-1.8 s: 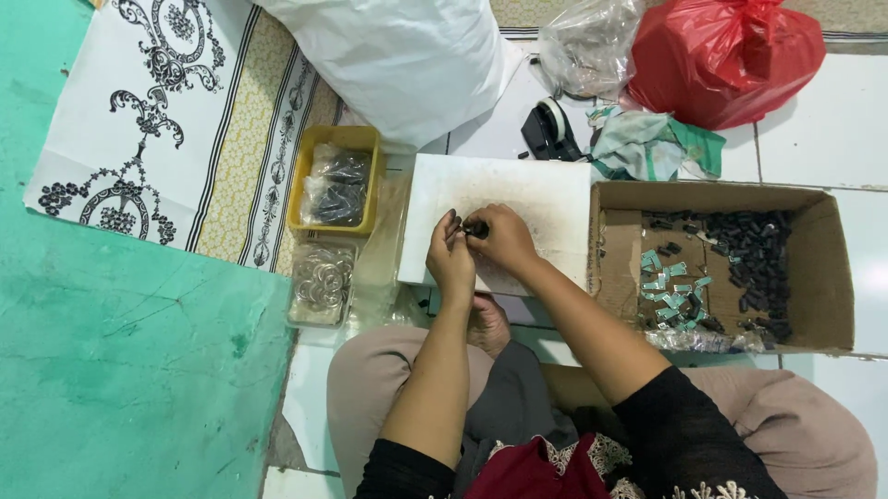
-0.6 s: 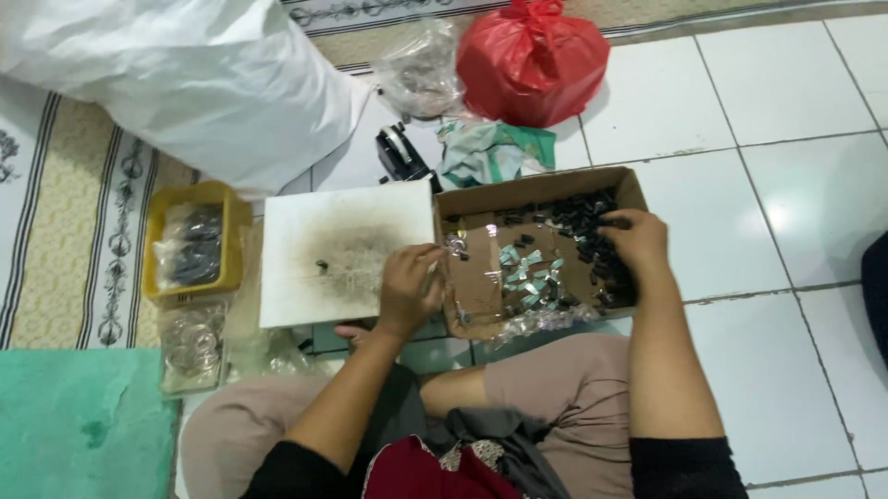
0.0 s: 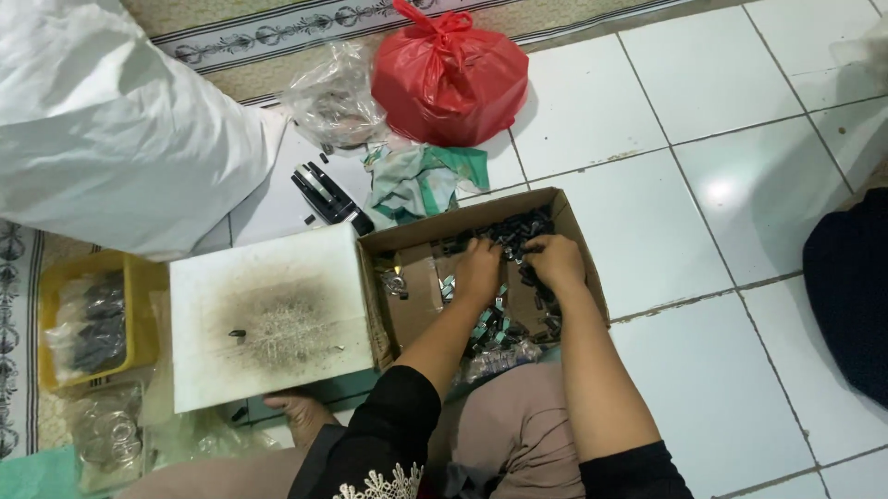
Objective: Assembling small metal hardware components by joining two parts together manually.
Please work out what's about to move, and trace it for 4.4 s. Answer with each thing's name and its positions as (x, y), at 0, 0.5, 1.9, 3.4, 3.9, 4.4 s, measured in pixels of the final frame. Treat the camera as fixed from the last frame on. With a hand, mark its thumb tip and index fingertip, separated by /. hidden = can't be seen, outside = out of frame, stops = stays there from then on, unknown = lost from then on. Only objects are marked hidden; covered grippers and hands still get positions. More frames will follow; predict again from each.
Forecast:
small black metal clip: hidden (503, 250) (245, 375) (218, 309) (241, 317) (241, 318)
left hand: (491, 264)/(499, 254) (497, 267)/(499, 246) (251, 379)/(246, 368) (187, 327)/(180, 306) (222, 316)/(220, 295) (215, 319)/(207, 296)
right hand: (530, 258)/(526, 247) (525, 254)/(523, 247) (248, 371)/(249, 367) (213, 312)/(215, 303) (243, 320)/(241, 310) (278, 314)/(271, 302)

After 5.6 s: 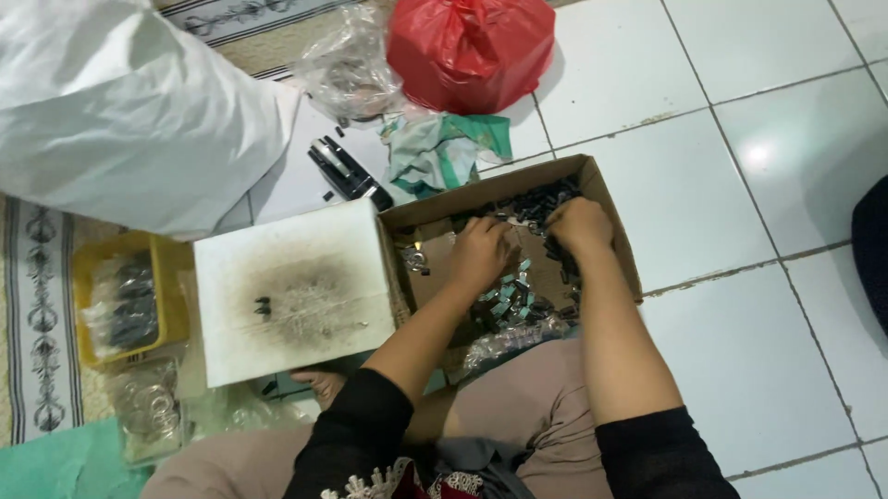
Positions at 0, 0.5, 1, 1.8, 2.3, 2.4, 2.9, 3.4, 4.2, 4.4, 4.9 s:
small black metal clip: hidden hidden (471, 242) (281, 346) (240, 338) (237, 336) (223, 317) (212, 288) (261, 288) stops
left hand: (501, 239)/(509, 230) (528, 244)/(531, 232) (477, 256)/(473, 234) (283, 356)/(268, 349) (239, 351)/(229, 339) (233, 348)/(225, 335) (223, 326)/(218, 315) (200, 307)/(195, 294) (228, 296)/(222, 276) (229, 296)/(224, 277) (219, 311)/(200, 293)
right hand: (551, 227)/(551, 220) (557, 223)/(550, 222) (477, 246)/(481, 231) (279, 355)/(285, 343) (226, 347)/(229, 342) (218, 346)/(224, 341) (201, 328)/(199, 322) (197, 300)/(196, 285) (260, 293)/(253, 286) (267, 294)/(256, 285) (369, 276)/(361, 265)

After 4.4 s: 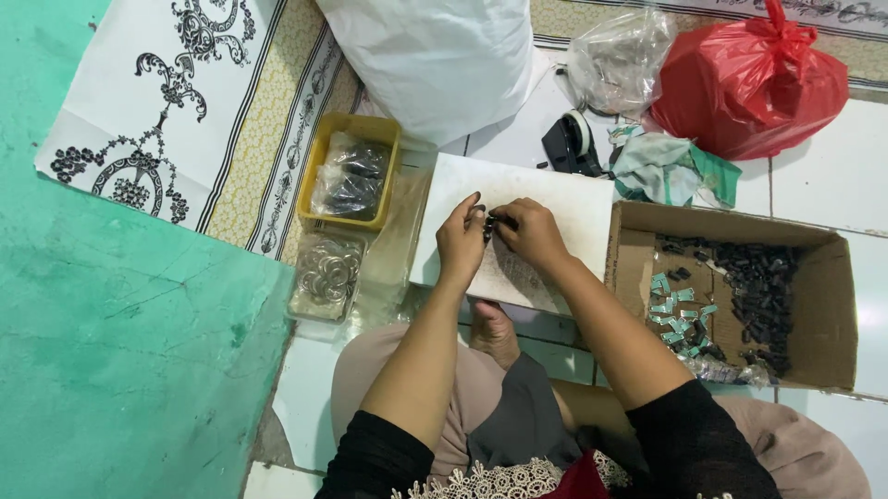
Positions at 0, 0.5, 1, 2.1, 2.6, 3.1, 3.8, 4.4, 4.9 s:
small black metal clip: hidden hidden hidden (696, 251) (686, 255) (646, 343) (602, 313) (557, 266) (569, 279)
small metal clip insert: hidden hidden hidden hidden hidden hidden hidden (686, 257) (586, 272)
left hand: (477, 213)/(475, 194) (497, 221)/(491, 198) (670, 299)/(686, 290) (702, 258)/(705, 242) (703, 267)/(694, 254) (673, 365)/(654, 340) (618, 326)/(608, 303) (569, 277)/(557, 260) (573, 289)/(561, 269)
right hand: (500, 225)/(495, 214) (610, 252)/(606, 240) (756, 289)/(755, 276) (701, 257)/(697, 252) (710, 280)/(714, 271) (764, 300)/(751, 300) (740, 291)/(734, 295) (688, 264)/(686, 256) (590, 273)/(583, 268)

